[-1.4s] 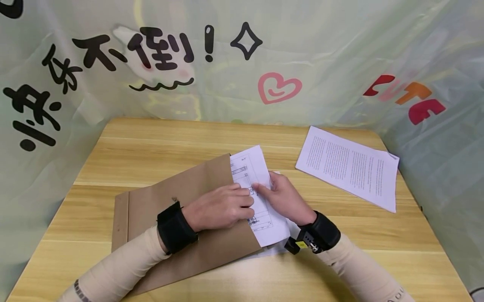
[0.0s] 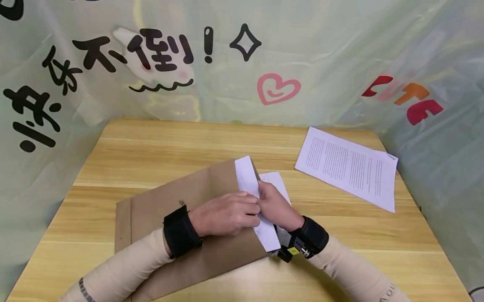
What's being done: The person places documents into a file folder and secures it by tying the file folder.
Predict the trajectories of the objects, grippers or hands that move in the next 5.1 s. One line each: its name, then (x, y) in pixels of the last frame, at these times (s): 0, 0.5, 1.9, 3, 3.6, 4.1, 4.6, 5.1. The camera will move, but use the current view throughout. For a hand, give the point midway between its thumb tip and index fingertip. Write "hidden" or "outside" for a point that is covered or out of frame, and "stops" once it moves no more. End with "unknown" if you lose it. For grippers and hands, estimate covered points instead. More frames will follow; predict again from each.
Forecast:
brown string-tie file folder: (188, 228) (192, 228) (195, 232) (143, 222) (127, 222) stops
left hand: (259, 219) (263, 220) (261, 224) (217, 186) (200, 172) (237, 183) (252, 187) (255, 191)

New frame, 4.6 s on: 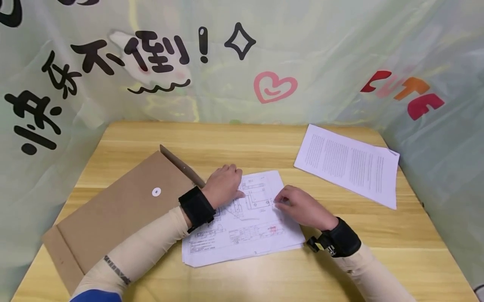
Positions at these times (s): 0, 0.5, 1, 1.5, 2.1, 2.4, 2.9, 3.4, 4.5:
technical drawing sheets with red stamp: (242, 218) (242, 218) (245, 217) (249, 214) (258, 214) (272, 209) (282, 200) (280, 197) (279, 210)
left hand: (250, 186) (253, 189) (259, 190) (259, 184) (258, 182) (248, 181) (245, 173) (238, 168) (241, 169)
right hand: (285, 205) (285, 204) (289, 199) (297, 189) (301, 187) (314, 180) (333, 174) (334, 171) (336, 179)

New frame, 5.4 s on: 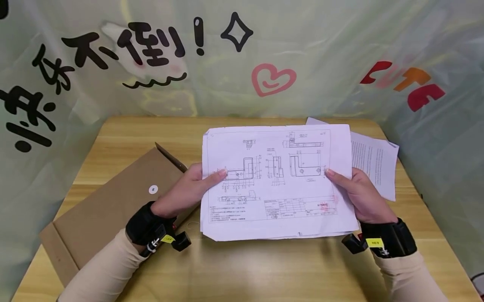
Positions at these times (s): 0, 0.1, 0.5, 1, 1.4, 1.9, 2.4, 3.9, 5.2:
brown string-tie file folder: (124, 219) (124, 219) (124, 219) (125, 218) (126, 220) (132, 221) (142, 224) (155, 225) (162, 233)
technical drawing sheets with red stamp: (278, 182) (278, 181) (281, 175) (280, 180) (277, 187) (278, 189) (279, 189) (293, 200) (291, 187)
left hand: (241, 171) (241, 171) (206, 168) (186, 174) (194, 176) (200, 177) (207, 184) (223, 196) (235, 209)

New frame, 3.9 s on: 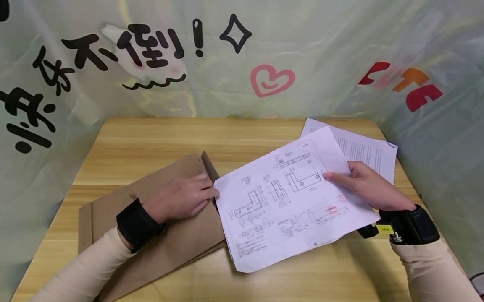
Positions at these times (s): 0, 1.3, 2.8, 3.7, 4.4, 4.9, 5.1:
brown string-tie file folder: (154, 225) (161, 233) (165, 229) (169, 228) stops
technical drawing sheets with red stamp: (291, 200) (290, 187) (273, 198) (262, 201) (260, 204) stops
left hand: (221, 196) (233, 209) (234, 206) (237, 205) (237, 208) stops
right hand: (331, 175) (331, 167) (309, 177) (295, 182) (282, 188) (277, 189) (276, 190)

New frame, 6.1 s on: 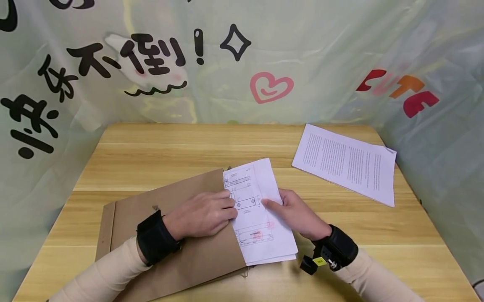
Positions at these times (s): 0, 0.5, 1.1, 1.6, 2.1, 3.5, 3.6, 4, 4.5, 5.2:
brown string-tie file folder: (172, 236) (174, 236) (175, 236) (177, 236) (179, 236) (183, 238) stops
technical drawing sheets with red stamp: (257, 212) (257, 213) (257, 214) (258, 214) (259, 214) (257, 217) (257, 217) (255, 219) (254, 220) (251, 223)
left hand: (240, 217) (241, 217) (243, 216) (245, 216) (247, 216) (250, 218) stops
right hand: (267, 198) (265, 200) (263, 200) (262, 200) (262, 201) (257, 207) (256, 208) (253, 209) (250, 210) (247, 215)

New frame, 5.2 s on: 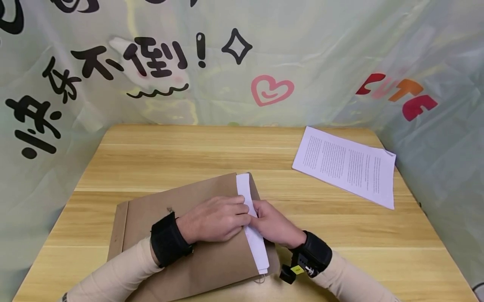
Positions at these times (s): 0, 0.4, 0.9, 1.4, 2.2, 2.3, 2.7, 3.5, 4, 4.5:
brown string-tie file folder: (185, 240) (185, 241) (186, 241) (187, 242) (176, 240) stops
left hand: (252, 222) (252, 223) (252, 223) (254, 224) (246, 220) (245, 219) (257, 216) (298, 191) (304, 187) (306, 183)

